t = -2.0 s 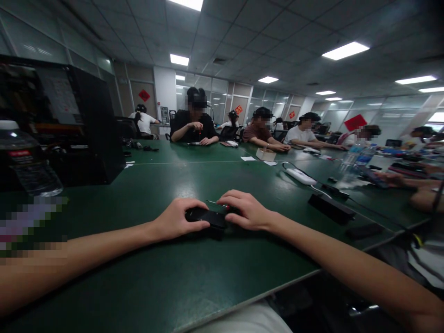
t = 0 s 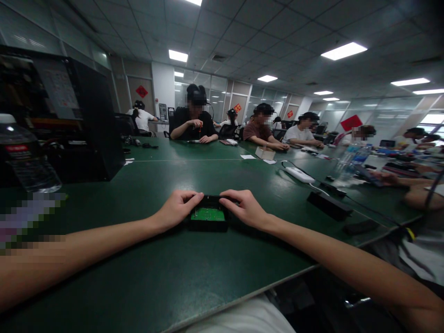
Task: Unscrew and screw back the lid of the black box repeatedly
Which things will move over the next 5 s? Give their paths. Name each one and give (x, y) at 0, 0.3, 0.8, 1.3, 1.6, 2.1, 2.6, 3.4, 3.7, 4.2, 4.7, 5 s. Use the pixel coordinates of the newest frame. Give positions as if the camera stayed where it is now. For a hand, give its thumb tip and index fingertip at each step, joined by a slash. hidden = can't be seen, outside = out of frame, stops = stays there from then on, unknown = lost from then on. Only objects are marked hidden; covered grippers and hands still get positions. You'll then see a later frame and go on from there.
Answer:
black plastic box with green circuit board: (208, 220) (208, 220) (205, 221) (280, 168) (295, 183) stops
flat black box lid: (210, 201) (211, 200) (198, 188) (202, 190) (203, 190) (212, 199) (240, 175) (293, 180) stops
left hand: (206, 195)/(205, 208) (207, 195)/(207, 208) (194, 180)/(192, 189) (197, 188)/(199, 188) (196, 189)/(199, 187) (205, 200)/(206, 198) (207, 201)/(207, 196) (206, 202)/(207, 201) (206, 202)/(207, 202) stops
right hand: (220, 201)/(217, 201) (219, 201)/(216, 202) (209, 233)/(201, 206) (279, 169)/(279, 161) (293, 181)/(296, 179) (229, 185)/(226, 188) (244, 182)/(241, 178) (294, 180)/(294, 180) (290, 177)/(293, 176) (289, 180)/(289, 177) (296, 176)/(299, 174) (320, 194)/(329, 196)

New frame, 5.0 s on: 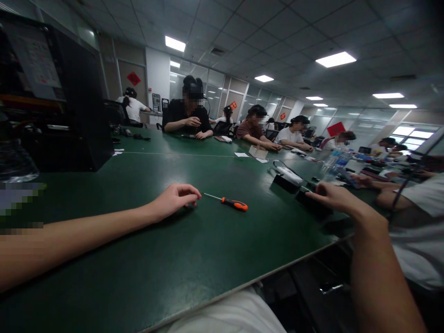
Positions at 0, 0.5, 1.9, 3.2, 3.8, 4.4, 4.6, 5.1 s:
black plastic box with green circuit board: (314, 205) (288, 191) (202, 211) (205, 216) stops
flat black box lid: (316, 199) (289, 185) (201, 202) (204, 207) stops
orange and black screwdriver: (228, 202) (228, 202) (224, 170) (218, 171) (221, 171) (222, 170) (217, 177) (215, 177)
left hand: (202, 197)/(201, 200) (202, 197)/(202, 199) (207, 211)/(211, 199) (208, 216)/(212, 202) (208, 216)/(213, 202) (208, 221)/(214, 201) stops
right hand: (306, 193)/(315, 195) (286, 194)/(290, 190) (225, 167)/(225, 160) (214, 177)/(217, 145) (214, 176)/(220, 146) (215, 177)/(222, 142) (212, 187)/(220, 146) (211, 188)/(214, 150)

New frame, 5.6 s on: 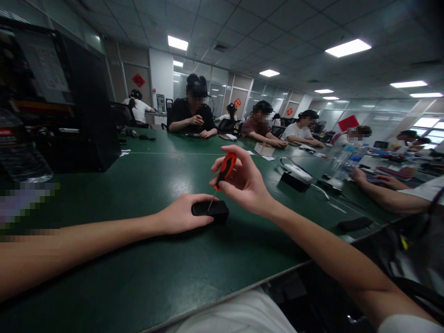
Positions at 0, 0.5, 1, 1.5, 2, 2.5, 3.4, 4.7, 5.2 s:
orange and black screwdriver: (221, 178) (223, 178) (224, 181) (223, 187) (264, 212) (254, 224) (250, 210) (231, 200) (238, 197)
left hand: (213, 221)/(220, 203) (213, 221)/(219, 202) (210, 220)/(218, 204) (218, 223)/(218, 212) (218, 221)/(218, 210) (217, 221)/(218, 209) (217, 220)/(218, 209) (217, 217)/(217, 205) (217, 215)/(216, 206)
right hand: (218, 186)/(222, 152) (218, 185)/(225, 152) (219, 184)/(228, 163) (220, 191)/(228, 174) (269, 217)/(248, 212) (261, 227)/(244, 224) (252, 217)/(242, 215) (226, 205)/(230, 201) (233, 201)/(240, 199)

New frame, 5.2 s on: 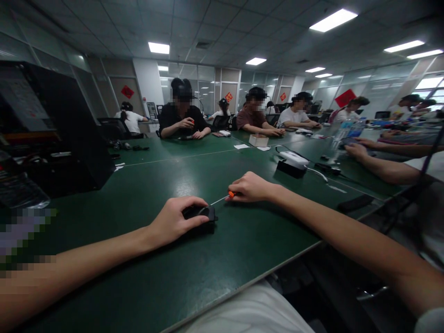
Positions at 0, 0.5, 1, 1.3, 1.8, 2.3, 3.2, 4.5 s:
black plastic box with green circuit board: (201, 222) (201, 220) (200, 220) (199, 222) (199, 223) (200, 223) (195, 226) (188, 228)
flat black box lid: (200, 213) (199, 212) (198, 212) (197, 214) (197, 214) (198, 214) (196, 216) (166, 202)
orange and black screwdriver: (232, 194) (221, 201) (222, 202) (215, 205) hidden hidden (223, 202) hidden
left hand: (208, 217)/(208, 208) (208, 218)/(207, 207) (205, 221)/(207, 207) (205, 221)/(207, 209) (205, 221)/(208, 207) (205, 222)/(208, 207) (200, 223)/(209, 215) (166, 197)/(175, 194)
right hand: (227, 200)/(235, 196) (219, 209)/(216, 200) (221, 206)/(215, 199) (217, 209)/(210, 203) (216, 208)/(206, 203) (217, 209)/(208, 206) (223, 207)/(222, 203) (194, 245)/(182, 214)

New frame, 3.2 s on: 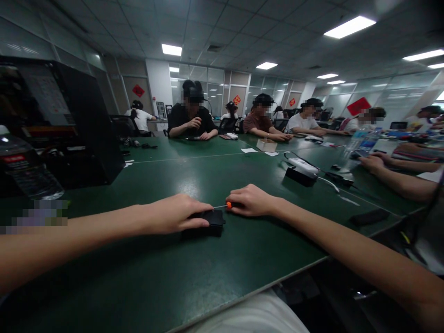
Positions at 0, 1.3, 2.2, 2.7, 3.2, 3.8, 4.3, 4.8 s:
black plastic box with green circuit board: (204, 228) (197, 229) (197, 229) (279, 187) (302, 191) (329, 196) stops
flat black box lid: (204, 217) (174, 201) (182, 202) (183, 201) (191, 209) (206, 204) (238, 195) (333, 186)
orange and black screwdriver: (230, 205) hidden (231, 218) stops
left hand: (209, 225)/(217, 218) (175, 196)/(184, 194) (181, 196)/(188, 199) (184, 205)/(185, 198) (188, 211)/(191, 206) (206, 208)/(211, 205) (211, 219)/(217, 206) (211, 226)/(219, 219)
right hand: (230, 210)/(229, 206) (202, 246)/(191, 215) (202, 244)/(191, 222) (282, 196)/(275, 180) unknown

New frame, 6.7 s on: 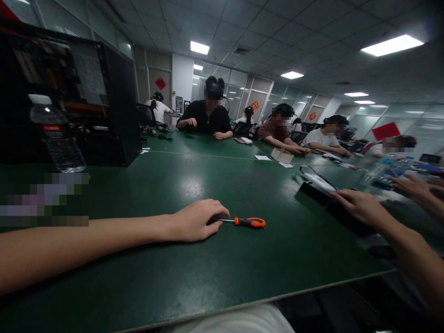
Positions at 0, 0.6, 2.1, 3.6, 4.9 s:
black plastic box with green circuit board: (316, 194) (305, 191) (221, 211) (225, 218) (226, 230)
flat black box lid: (317, 189) (307, 185) (221, 202) (226, 210) (227, 221)
flat black box lid: (351, 209) (362, 210) stops
orange and black screwdriver: (242, 222) (237, 209) (236, 168) (237, 172) (237, 189)
left hand: (221, 225)/(229, 222) (219, 202)/(214, 212) (225, 213)/(228, 198) (223, 222)/(229, 206) (222, 238)/(228, 219)
right hand: (332, 198)/(335, 203) (304, 188)/(308, 189) (234, 165)/(233, 150) (230, 176)/(233, 147) (229, 201)/(240, 158)

